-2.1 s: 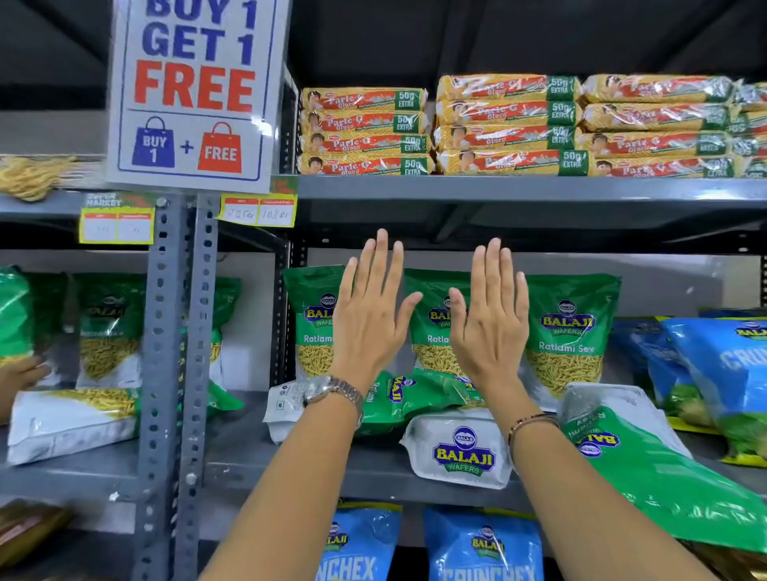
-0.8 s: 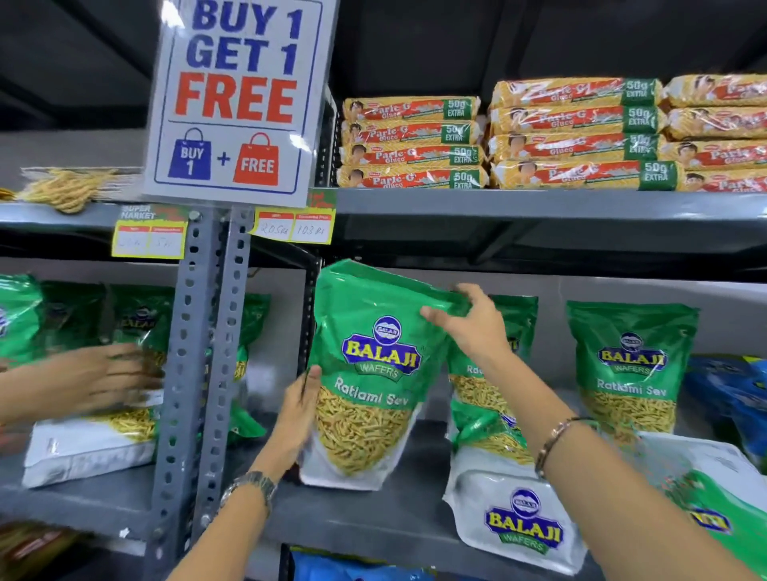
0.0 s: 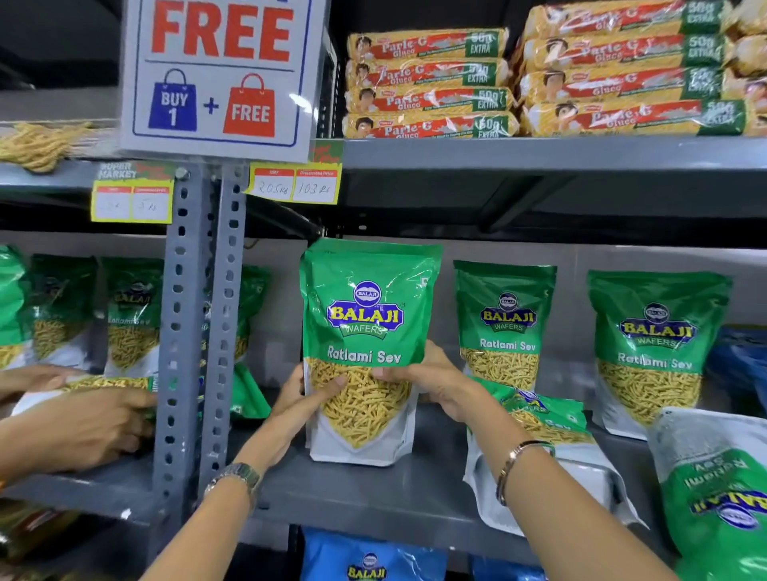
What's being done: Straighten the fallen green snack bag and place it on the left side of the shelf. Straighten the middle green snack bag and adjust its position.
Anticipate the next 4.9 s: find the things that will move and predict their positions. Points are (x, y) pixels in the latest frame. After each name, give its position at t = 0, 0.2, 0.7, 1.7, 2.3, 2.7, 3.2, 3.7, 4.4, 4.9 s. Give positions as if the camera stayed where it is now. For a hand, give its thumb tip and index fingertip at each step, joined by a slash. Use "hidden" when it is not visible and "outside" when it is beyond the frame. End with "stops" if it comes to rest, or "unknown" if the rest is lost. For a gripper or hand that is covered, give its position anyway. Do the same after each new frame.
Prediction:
green Balaji Ratlami Sev bag: (545, 449) (545, 449) (545, 449) (545, 449) (557, 468) (535, 357) (538, 369) (534, 368) (543, 370) (564, 376)
left hand: (349, 377)/(339, 364) (350, 386)/(338, 365) (339, 404)/(332, 376) (389, 381)/(393, 378) (532, 438)/(531, 456) (526, 442)/(483, 386) (539, 444)/(469, 377) (537, 443)/(480, 380) (546, 455)/(489, 388) (557, 469)/(505, 399)
right hand: (371, 378)/(386, 346) (373, 379)/(389, 348) (363, 396)/(393, 358) (472, 339)/(537, 306) (555, 436)/(581, 454) (546, 412)/(590, 350) (551, 417)/(578, 372) (550, 378)/(569, 368) (551, 426)/(558, 392) (579, 442)/(579, 402)

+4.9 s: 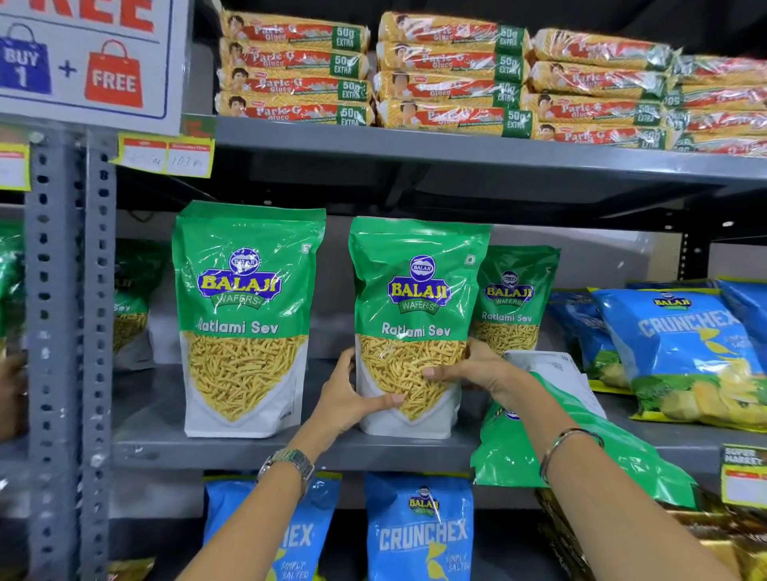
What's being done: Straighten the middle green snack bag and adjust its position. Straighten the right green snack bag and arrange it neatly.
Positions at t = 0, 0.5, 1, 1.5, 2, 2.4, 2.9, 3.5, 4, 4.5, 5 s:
green Balaji Ratlami Sev bag: (575, 429) (575, 429) (568, 430) (577, 362) (552, 324) (537, 327) (529, 325) (546, 330) (549, 331) (552, 331) (566, 332)
left hand: (404, 397)/(372, 349) (405, 399)/(375, 351) (533, 497)/(527, 410) (552, 322)/(546, 299) (542, 232)/(513, 217) (528, 242)/(489, 219) (547, 405)/(493, 362) (552, 417)/(504, 363) (546, 429)/(490, 358) (549, 428)/(498, 357) (565, 433)/(514, 363)
right hand: (423, 376)/(431, 348) (424, 379)/(440, 345) (548, 371)/(528, 331) (622, 432)/(606, 381) (578, 349)/(570, 340) (569, 345)/(560, 346) (557, 401)/(560, 372) (577, 415)/(584, 385) (592, 428)/(583, 382) (586, 428)/(576, 378) (604, 428)/(587, 380)

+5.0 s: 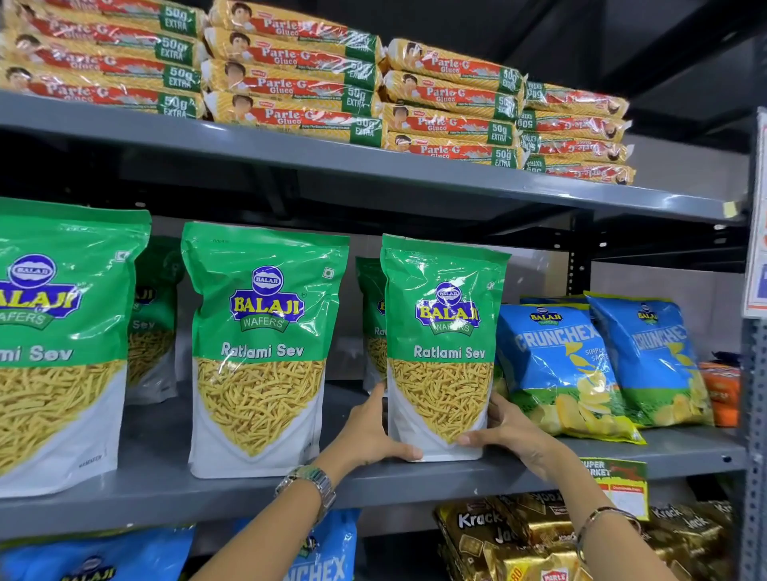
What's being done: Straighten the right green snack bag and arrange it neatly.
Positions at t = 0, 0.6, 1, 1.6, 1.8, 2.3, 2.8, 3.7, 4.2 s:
green Balaji Ratlami Sev bag: (260, 349) (260, 349) (264, 348) (271, 347) (286, 345) (284, 346) (284, 347) (266, 347) (266, 347)
left hand: (425, 457)/(390, 381) (241, 395)/(194, 356) (233, 428)/(196, 366) (240, 436)/(223, 380) (256, 435)/(239, 380) (252, 437)/(238, 379) (249, 440)/(235, 381) outside outside
right hand: (459, 451)/(459, 397) (354, 398)/(388, 351) (258, 432)/(293, 377) (261, 436)/(299, 387) (281, 433)/(314, 385) (279, 432)/(315, 386) (280, 433)/(314, 385) (186, 379)/(241, 342) outside/(102, 388)

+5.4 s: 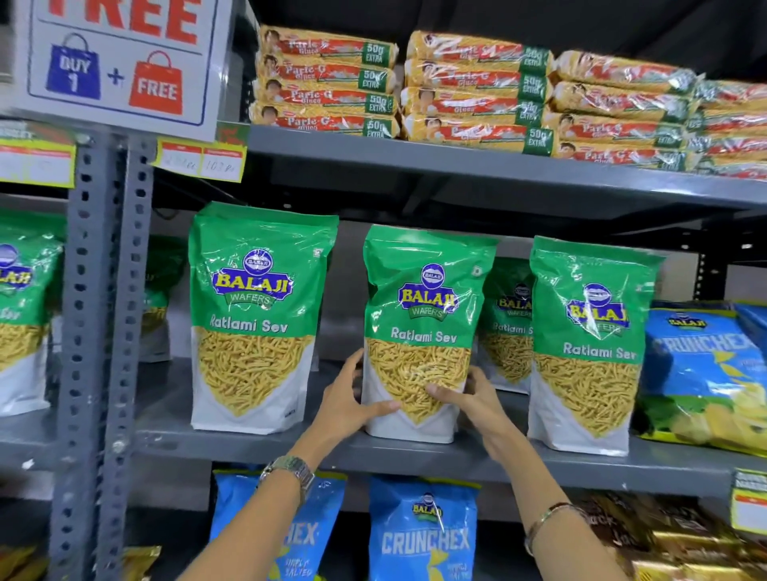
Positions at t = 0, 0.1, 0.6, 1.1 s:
left hand: (403, 403)/(367, 345) (402, 404)/(367, 346) (407, 397)/(357, 343) (571, 420)/(513, 366)
right hand: (427, 391)/(447, 371) (427, 391)/(446, 371) (442, 381)/(467, 362) (615, 387)/(624, 388)

